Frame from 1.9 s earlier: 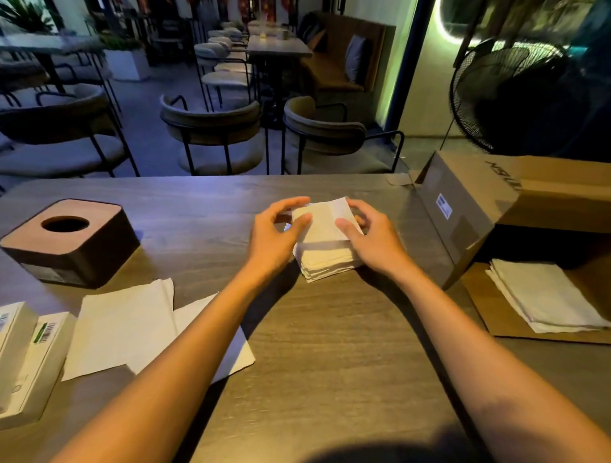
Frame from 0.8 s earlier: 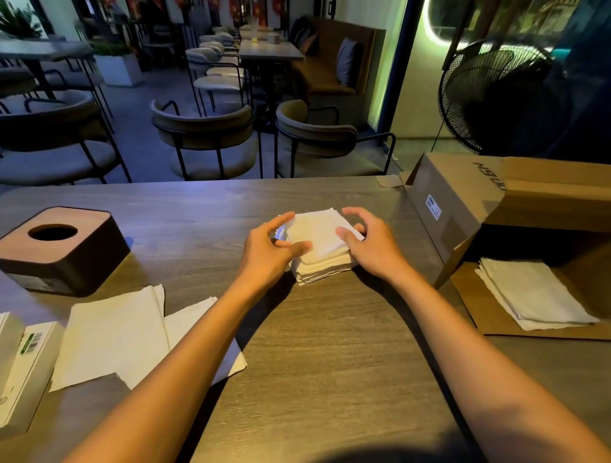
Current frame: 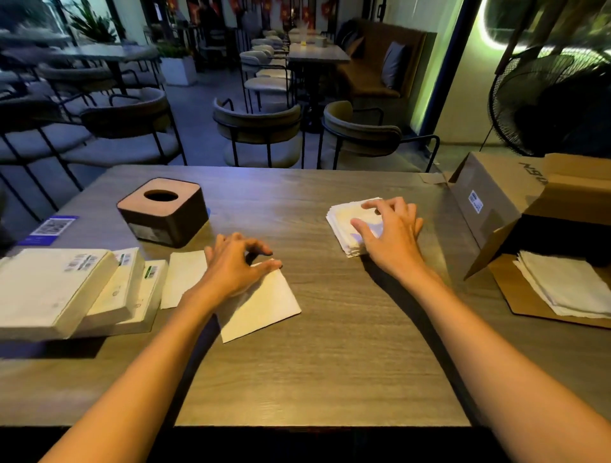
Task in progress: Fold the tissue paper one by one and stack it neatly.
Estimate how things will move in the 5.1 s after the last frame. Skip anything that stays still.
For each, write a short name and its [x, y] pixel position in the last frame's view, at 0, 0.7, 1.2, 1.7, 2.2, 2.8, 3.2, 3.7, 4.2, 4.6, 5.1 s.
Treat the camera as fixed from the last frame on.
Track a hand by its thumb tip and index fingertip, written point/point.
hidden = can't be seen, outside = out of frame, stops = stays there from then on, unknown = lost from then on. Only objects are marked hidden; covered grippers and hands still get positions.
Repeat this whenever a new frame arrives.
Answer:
white tissue sheet: [258, 302] [304, 244] [343, 229] [357, 205] [377, 204] [371, 213] [368, 213] [368, 213] hidden hidden hidden
white tissue sheet: hidden [249, 285] [302, 267] [304, 251] [304, 251] [304, 251] [303, 253] [298, 226] [355, 213] [376, 197] [368, 209]
left hand: [279, 262]/[271, 257] [284, 248]/[280, 245] [297, 258]/[288, 243] [322, 210]/[324, 208] [346, 203]/[340, 194] [341, 209]/[335, 199] [296, 235]/[278, 223] [283, 215]/[284, 209] [324, 221]/[320, 198] [347, 202]/[343, 177] [341, 217]/[335, 197]
right hand: [353, 221]/[361, 209] [318, 221]/[315, 226] [359, 224]/[352, 218] [361, 204]/[353, 202] [390, 201]/[385, 192] [382, 218]/[388, 199] [362, 222]/[376, 199] [312, 235]/[322, 219] [367, 211]/[368, 216] [386, 203]/[390, 189] [382, 215]/[390, 194]

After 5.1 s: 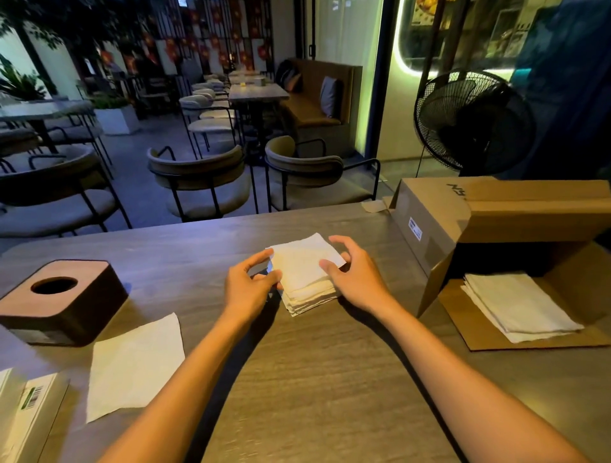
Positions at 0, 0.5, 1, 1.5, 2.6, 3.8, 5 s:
white tissue sheet: [135, 365] [135, 365] [150, 367] [180, 389] [235, 287] [304, 265] [287, 283]
white tissue sheet: hidden hidden hidden hidden [164, 380] [164, 380] [216, 356]
left hand: [278, 271]/[270, 249] [279, 278]/[275, 262] [171, 322]/[161, 312] [176, 352]/[177, 340] [208, 295]/[232, 328] [276, 265]/[263, 253] [191, 329]/[206, 320]
right hand: [322, 261]/[328, 237] [320, 269]/[326, 248] [248, 299]/[256, 283] [185, 355]/[195, 357] [267, 257]/[253, 253] [328, 256]/[327, 247] [216, 339]/[218, 326]

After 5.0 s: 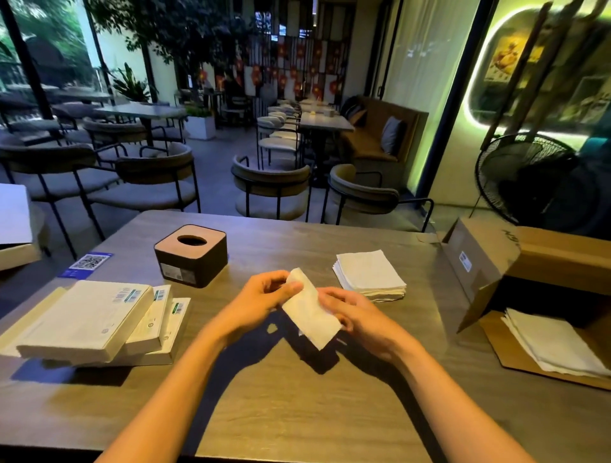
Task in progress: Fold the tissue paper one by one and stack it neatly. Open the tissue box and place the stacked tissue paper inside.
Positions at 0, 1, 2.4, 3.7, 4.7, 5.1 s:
white tissue sheet: [310, 308] [369, 265] hidden hidden hidden hidden
dark square tissue box: [192, 262] [192, 262] [192, 262] [311, 295] [308, 291] [308, 286]
wooden lid with oval hole: [191, 242] [191, 242] [191, 242] [314, 273] [432, 274] [432, 285]
left hand: [298, 284]/[305, 283] [358, 258]/[350, 239] [360, 281]/[361, 261] [325, 315]/[281, 270] [309, 314]/[293, 265] [300, 304]/[293, 269]
right hand: [317, 294]/[310, 291] [380, 264]/[387, 254] [366, 279]/[367, 265] [288, 291]/[302, 281] [447, 286]/[469, 269] [433, 292]/[454, 287]

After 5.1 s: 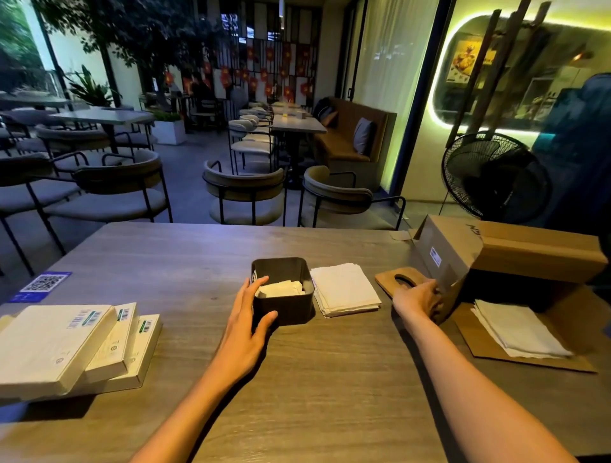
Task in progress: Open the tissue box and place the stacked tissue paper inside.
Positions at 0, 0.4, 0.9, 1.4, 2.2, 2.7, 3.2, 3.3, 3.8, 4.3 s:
stack of white tissues: [344, 289] [344, 289] [334, 285] [332, 286] [281, 265] [274, 236] [278, 241] [281, 241] [283, 262] [288, 271]
dark square tissue box: [283, 293] [282, 291] [282, 290] [280, 290] [291, 302] stops
wooden lid with oval hole: [405, 283] [391, 279] [397, 280] stops
left hand: [275, 312]/[267, 276] [275, 311]/[264, 285] [275, 312]/[263, 285] [275, 311]/[264, 285] [253, 263]/[246, 258] [247, 241]/[252, 242] [266, 235]/[255, 222] [270, 236]/[255, 222] [265, 251]/[256, 251] [274, 270]/[250, 251]
right hand: [407, 289]/[426, 282] [391, 280]/[408, 275] [333, 276]/[358, 290] [332, 281]/[354, 282] [280, 264]/[300, 257] [280, 232]/[288, 226] [296, 231]/[296, 226] [299, 230]/[295, 226] [311, 248]/[312, 243] [308, 257]/[309, 254]

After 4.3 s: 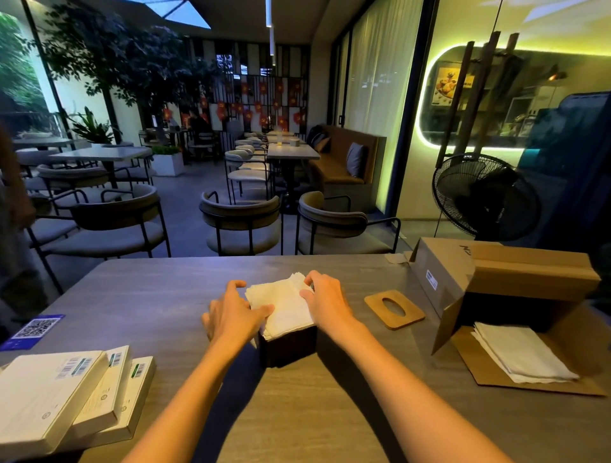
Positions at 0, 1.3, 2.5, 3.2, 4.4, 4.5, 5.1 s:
stack of white tissues: [283, 305] [286, 313] [298, 322] [315, 321] [309, 322] stops
wooden lid with oval hole: [393, 308] [393, 308] [393, 308] [377, 308] [390, 312] stops
stack of white tissues: [521, 352] [521, 352] [521, 352] [521, 352] [521, 352] [521, 352] [506, 346]
left hand: [270, 303]/[245, 284] [269, 317]/[277, 312] [279, 304]/[292, 296] [301, 316]/[306, 306] [349, 297]/[345, 292] [409, 316]/[408, 311] [525, 385]/[518, 358]
right hand: [303, 288]/[304, 285] [298, 317]/[291, 314] [351, 290]/[358, 283] [366, 318]/[367, 305] [403, 297]/[401, 303] [470, 284]/[464, 305] [527, 352]/[547, 344]

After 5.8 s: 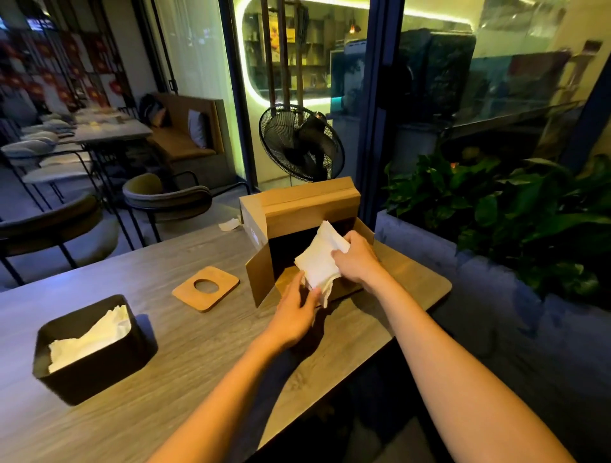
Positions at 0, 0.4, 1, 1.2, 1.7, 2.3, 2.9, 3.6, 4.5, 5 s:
stack of white tissues: [322, 258] [252, 239] [79, 294] [53, 307] [49, 316] [64, 301] [87, 309] [90, 330] [88, 330] [95, 331]
left hand: [319, 284]/[310, 268] [226, 242]/[252, 244] [37, 301]/[36, 291] [6, 314]/[16, 306] [27, 319]/[28, 316] [30, 320]/[21, 305] [44, 320]/[49, 299] [53, 341]/[41, 306] [68, 343]/[72, 322] [65, 349]/[72, 331]
right hand: [334, 250]/[338, 247] [268, 230]/[273, 224] [103, 284]/[117, 271] [76, 299]/[86, 286] [72, 310]/[79, 302] [83, 299]/[95, 268] [102, 294]/[94, 272] [113, 314]/[91, 291] [106, 321]/[92, 289] [112, 330]/[125, 310]

